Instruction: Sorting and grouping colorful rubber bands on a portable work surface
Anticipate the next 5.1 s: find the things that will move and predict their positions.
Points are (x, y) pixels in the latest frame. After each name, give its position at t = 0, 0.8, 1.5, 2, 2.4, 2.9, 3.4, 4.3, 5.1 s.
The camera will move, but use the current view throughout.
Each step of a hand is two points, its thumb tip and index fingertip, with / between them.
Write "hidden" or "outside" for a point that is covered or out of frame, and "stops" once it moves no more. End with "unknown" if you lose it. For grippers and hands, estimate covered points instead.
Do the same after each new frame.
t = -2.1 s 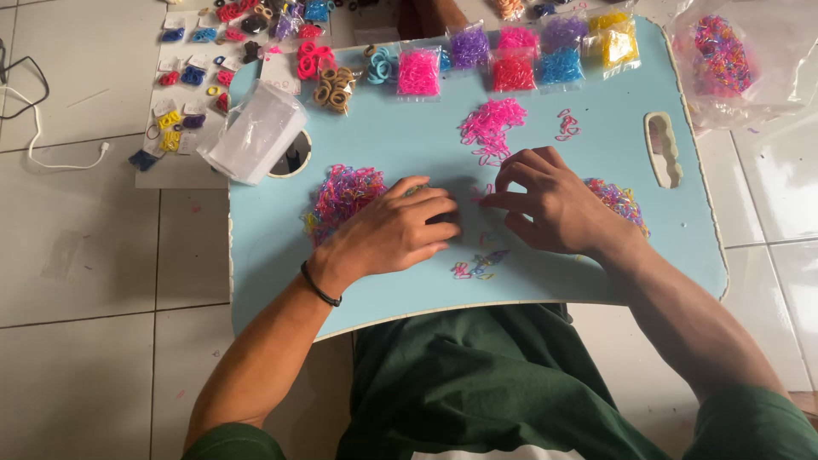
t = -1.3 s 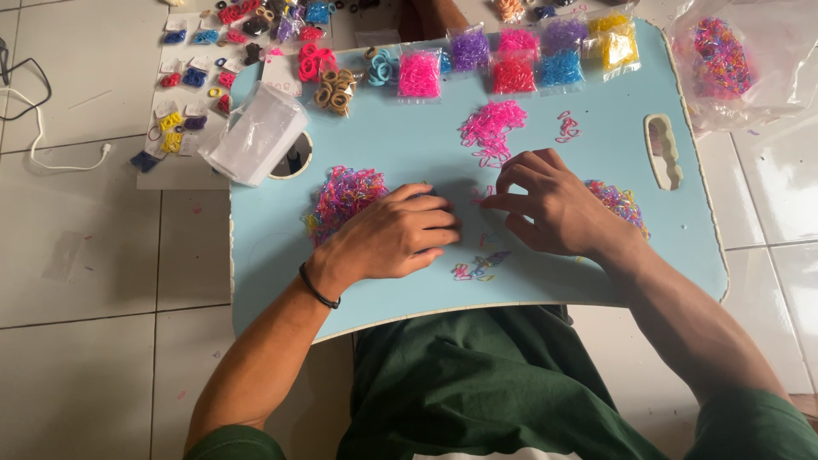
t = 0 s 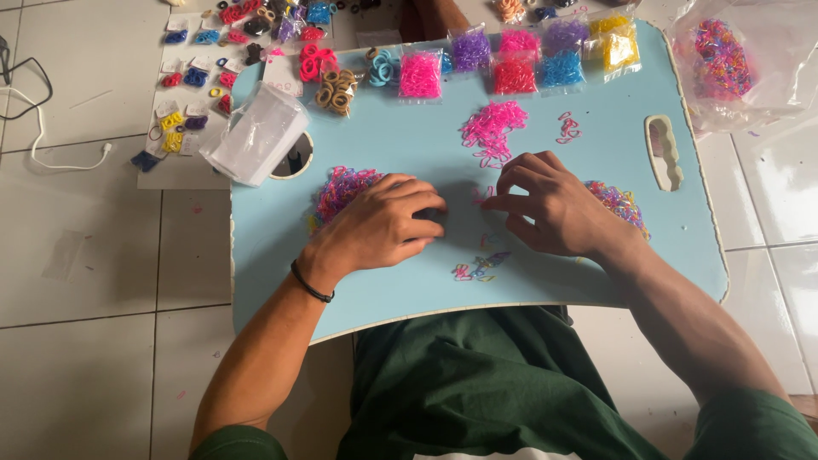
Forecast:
left hand: (431, 239)/(435, 233) (410, 244)/(449, 220) (427, 243)/(449, 229) (449, 266)/(454, 257) (449, 259)/(452, 254) (451, 264)/(456, 255) (451, 263)/(456, 255) (452, 266)/(462, 260) (452, 267)/(463, 259)

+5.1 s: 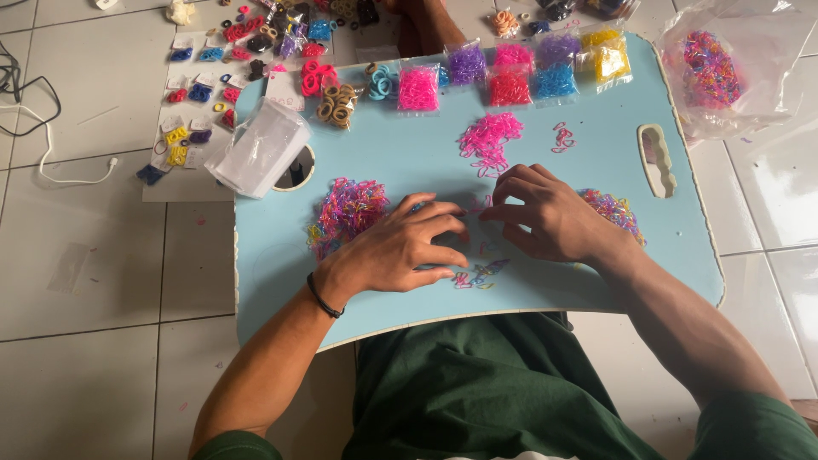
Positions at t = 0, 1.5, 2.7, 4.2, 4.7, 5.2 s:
left hand: (452, 274)/(462, 265) (454, 275)/(467, 267) (466, 283)/(469, 270) (470, 280)/(492, 271) (459, 268)/(498, 266) (453, 262)/(491, 269)
right hand: (501, 219)/(486, 220) (500, 209)/(482, 210) (498, 208)/(483, 209) (507, 197)/(494, 200) stops

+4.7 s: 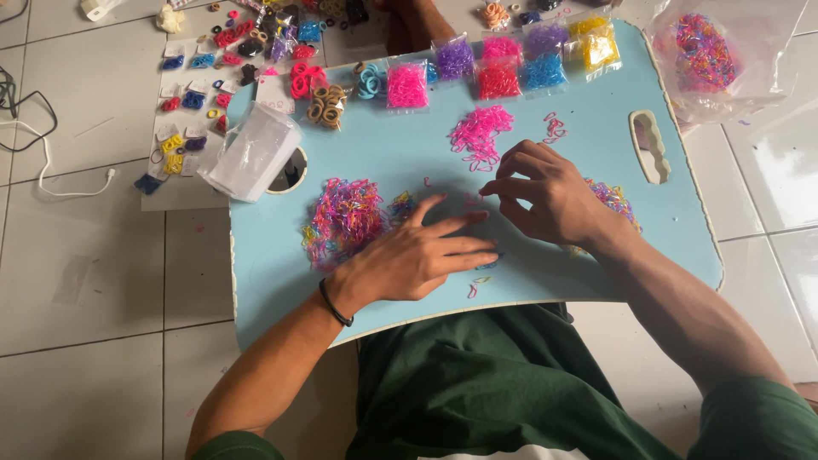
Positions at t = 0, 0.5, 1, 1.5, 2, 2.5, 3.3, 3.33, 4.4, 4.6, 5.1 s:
small bunch of multicolored rubber bands: (483, 263) (474, 264) (464, 264) (451, 261) (442, 255) (442, 255) (442, 255) (442, 255) (442, 255) (449, 262) (439, 251)
left hand: (454, 263)/(492, 260) (448, 258)/(486, 263) (443, 250)/(482, 254) (428, 236)/(459, 244) (406, 207)/(435, 189) (418, 209)/(440, 204) (458, 277)/(464, 272) (457, 273)/(462, 269) (411, 200)/(424, 185) (457, 284)/(481, 263) (461, 291)/(468, 244)
right hand: (498, 191)/(485, 193) (499, 189)/(485, 195) (497, 190)/(485, 194) (500, 188)/(485, 193) (499, 189)/(485, 195) (492, 224)/(462, 218) (494, 235)/(473, 242) (495, 232)/(475, 239) (506, 198)/(488, 209) stops

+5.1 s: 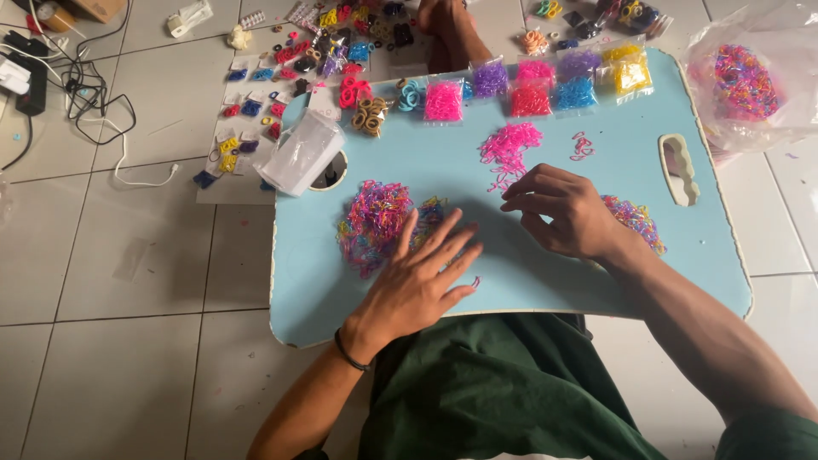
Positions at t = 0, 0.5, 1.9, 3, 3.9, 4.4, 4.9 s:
small bunch of multicolored rubber bands: (456, 248) (449, 240) (436, 226) (454, 240) (450, 249) (453, 240) hidden
left hand: (476, 291)/(485, 248) (443, 249)/(436, 205) (382, 171)/(398, 151) (398, 218)/(412, 209) (395, 209)/(411, 209) (399, 208)/(417, 206) (389, 199)/(403, 205)
right hand: (523, 205)/(503, 211) (521, 203)/(507, 208) (455, 242)/(449, 232) (459, 228)/(441, 221) (471, 234)/(439, 243) (481, 236)/(455, 232) (430, 242)/(414, 221)

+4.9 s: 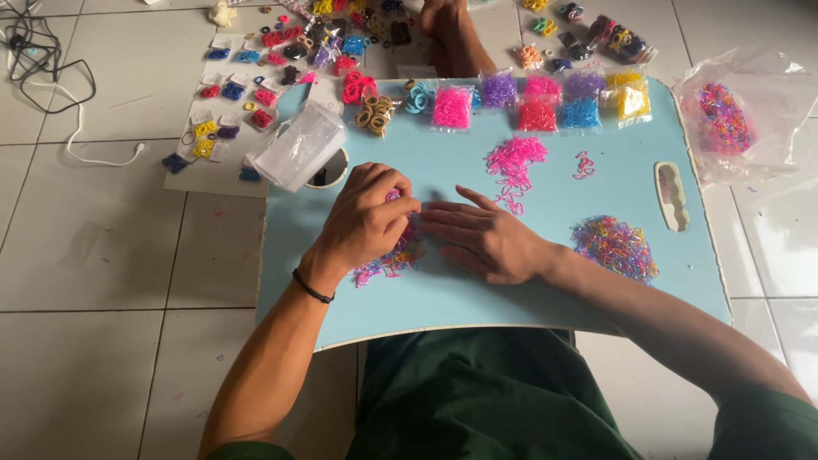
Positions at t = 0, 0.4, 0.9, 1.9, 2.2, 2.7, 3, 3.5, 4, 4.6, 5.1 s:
left hand: (398, 203)/(412, 211) (395, 203)/(414, 208) (323, 223)/(332, 186) (231, 292)/(285, 202) (247, 317)/(311, 211) (403, 155)/(412, 146) (404, 172)/(413, 160) (398, 167)/(406, 154) (394, 170)/(404, 160) (399, 174)/(409, 165) (399, 177)/(408, 168)
right hand: (441, 251)/(425, 229) (445, 264)/(439, 247) (455, 263)/(449, 249) (457, 263)/(453, 244) (455, 261)/(452, 245) (453, 260)/(448, 244) (454, 252)/(453, 242) (447, 259)/(442, 236) (444, 281)/(439, 237) (442, 279)/(441, 237) (447, 265)/(440, 248)

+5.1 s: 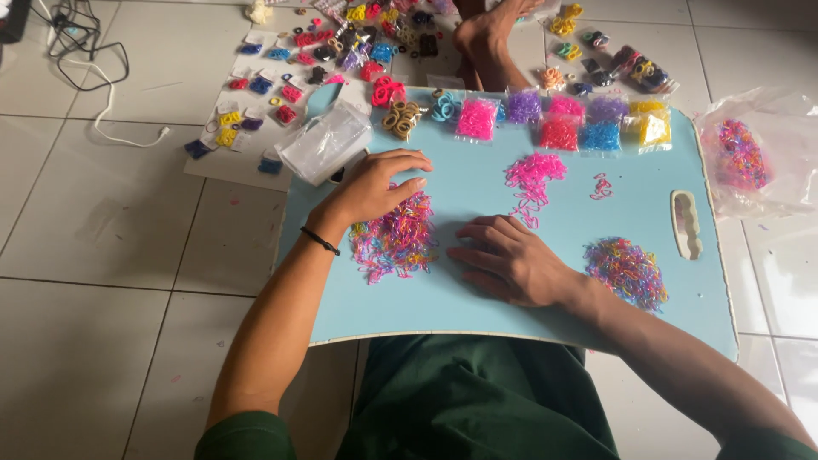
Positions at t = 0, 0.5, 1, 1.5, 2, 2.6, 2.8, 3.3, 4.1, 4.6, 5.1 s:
right hand: (462, 271)/(457, 254) (537, 278)/(523, 270) (614, 220)/(621, 203) (488, 179)/(485, 133) (502, 195)/(499, 162) (497, 188)/(494, 137) (486, 229)/(480, 202) (587, 104)/outside (443, 233)/(435, 213) (460, 240)/(451, 227) (452, 239)/(443, 216)

